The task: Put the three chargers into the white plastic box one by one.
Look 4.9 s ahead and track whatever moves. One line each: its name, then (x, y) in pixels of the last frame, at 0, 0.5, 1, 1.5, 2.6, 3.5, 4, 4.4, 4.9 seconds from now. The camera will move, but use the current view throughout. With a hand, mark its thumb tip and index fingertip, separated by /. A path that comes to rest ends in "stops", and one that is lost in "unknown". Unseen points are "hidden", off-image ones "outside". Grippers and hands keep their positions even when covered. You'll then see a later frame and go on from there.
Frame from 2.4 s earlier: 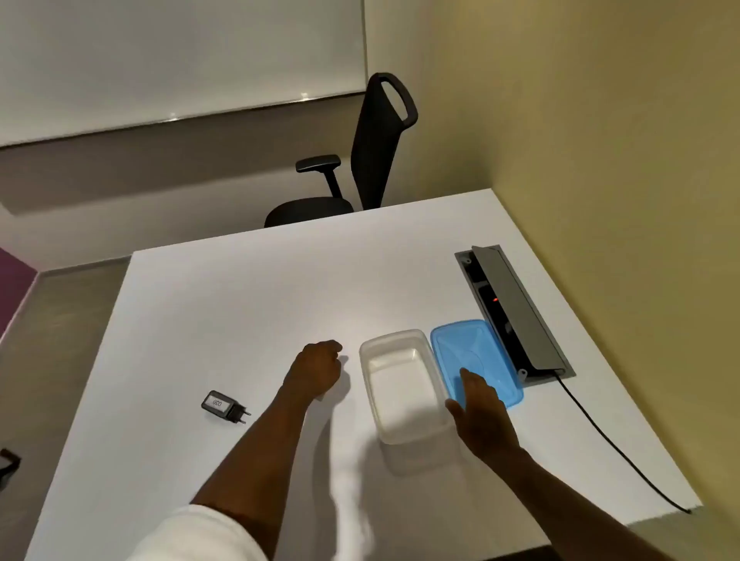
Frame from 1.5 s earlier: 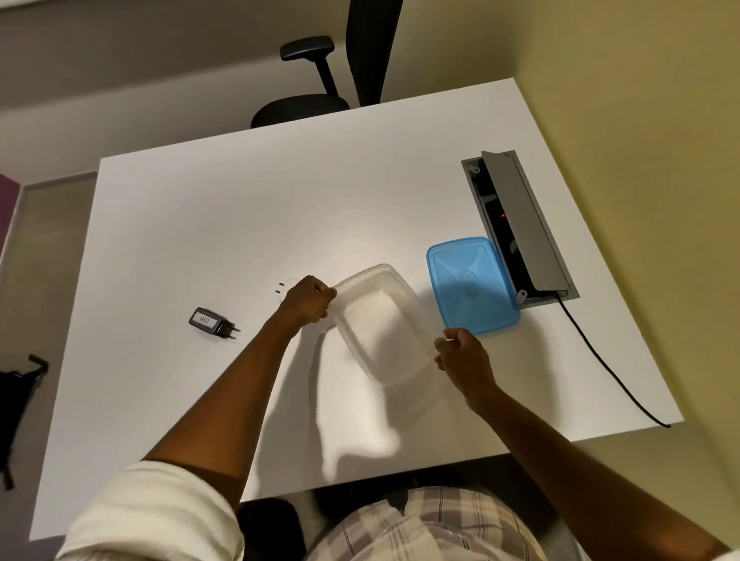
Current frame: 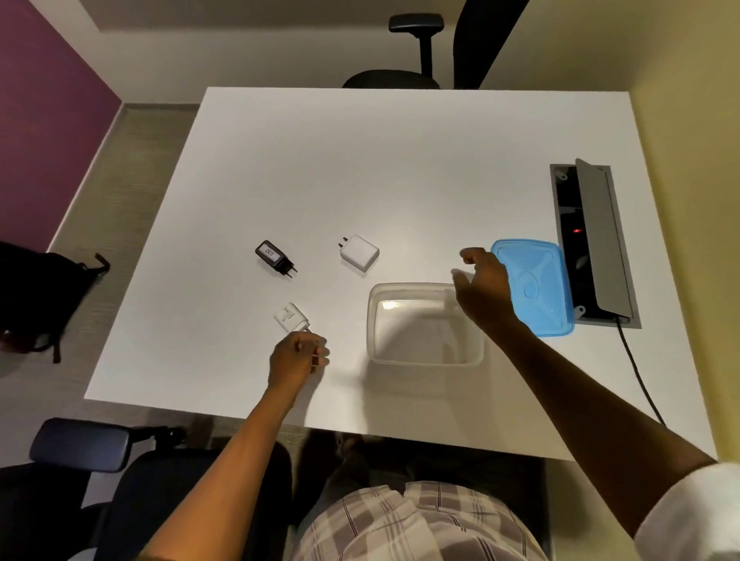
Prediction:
small white charger: (291, 317) (291, 317) (276, 328) (284, 323) (381, 324) stops
large white charger: (360, 252) (360, 252) (360, 252) (360, 252) (360, 252) (360, 252) (354, 256) (367, 239) (409, 320)
left hand: (309, 346)/(323, 344) (266, 347)/(263, 331) (260, 353)/(252, 323) (275, 345)/(257, 322) (307, 330)/(288, 305) stops
right hand: (459, 275)/(462, 258) (298, 326)/(300, 303) (298, 328)/(291, 307) (276, 328)/(297, 302) (386, 341)/(387, 307) (375, 264)/(360, 237) (364, 271)/(349, 239) (358, 265)/(365, 218) (397, 342)/(411, 298)

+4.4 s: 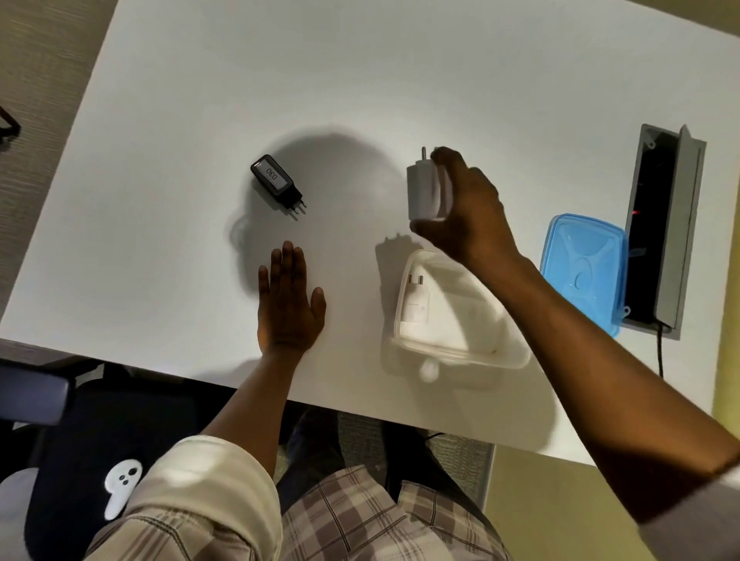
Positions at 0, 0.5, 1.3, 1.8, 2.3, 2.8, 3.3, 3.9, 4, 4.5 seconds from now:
large white charger: (427, 190) (448, 299) (443, 306) hidden hidden hidden (441, 304) stops
black charger with label: (277, 184) (277, 184) (277, 184) (277, 184) (267, 179) (282, 180) (288, 216) (418, 272) (463, 287) (478, 310)
left hand: (313, 290)/(291, 254) (314, 290)/(292, 252) (315, 291)/(293, 253) (254, 263)/(227, 227) (249, 256)/(220, 220) (247, 255)/(219, 221) (248, 254)/(220, 219) (321, 279)/(303, 242) (334, 284)/(318, 245) (352, 289)/(337, 248)
right hand: (412, 228)/(436, 160) (434, 327)/(458, 274) (453, 311)/(468, 272) (325, 223)/(325, 196) (288, 189)/(273, 167) (265, 198)/(285, 169) (303, 237)/(285, 211) (412, 300)/(426, 250) (447, 311)/(466, 263) (462, 328)/(479, 293)

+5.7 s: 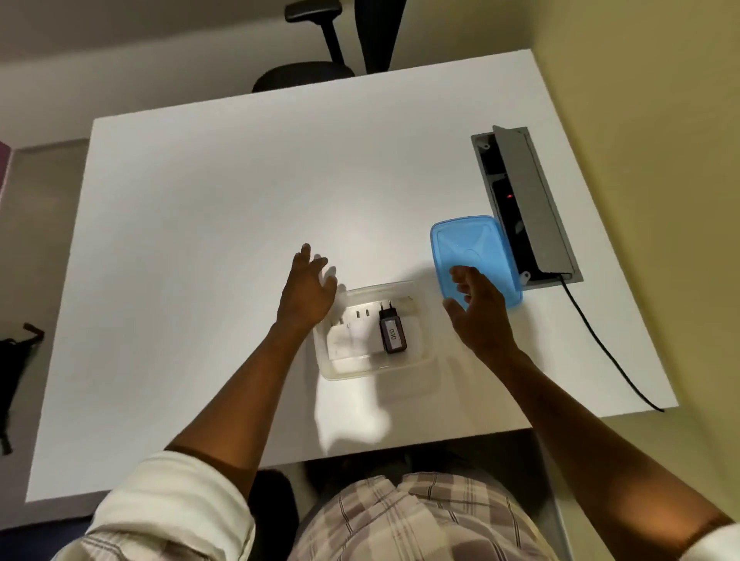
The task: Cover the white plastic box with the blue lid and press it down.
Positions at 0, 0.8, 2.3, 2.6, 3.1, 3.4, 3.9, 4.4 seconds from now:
blue plastic lid: (475, 260) (474, 267) (382, 286) (379, 317) (376, 328) stops
left hand: (336, 273)/(327, 259) (453, 233)/(435, 226) (297, 255)/(323, 266) (326, 299)/(321, 286) (339, 332)/(315, 303) (339, 338)/(315, 307) (347, 325)/(317, 292) (358, 332)/(328, 297)
right hand: (448, 299)/(456, 274) (521, 305)/(524, 302) (447, 307)/(450, 294) (432, 350)/(437, 328) (424, 362)/(426, 335) (418, 364)/(422, 337) (412, 321)/(423, 293) (394, 322)/(405, 286)

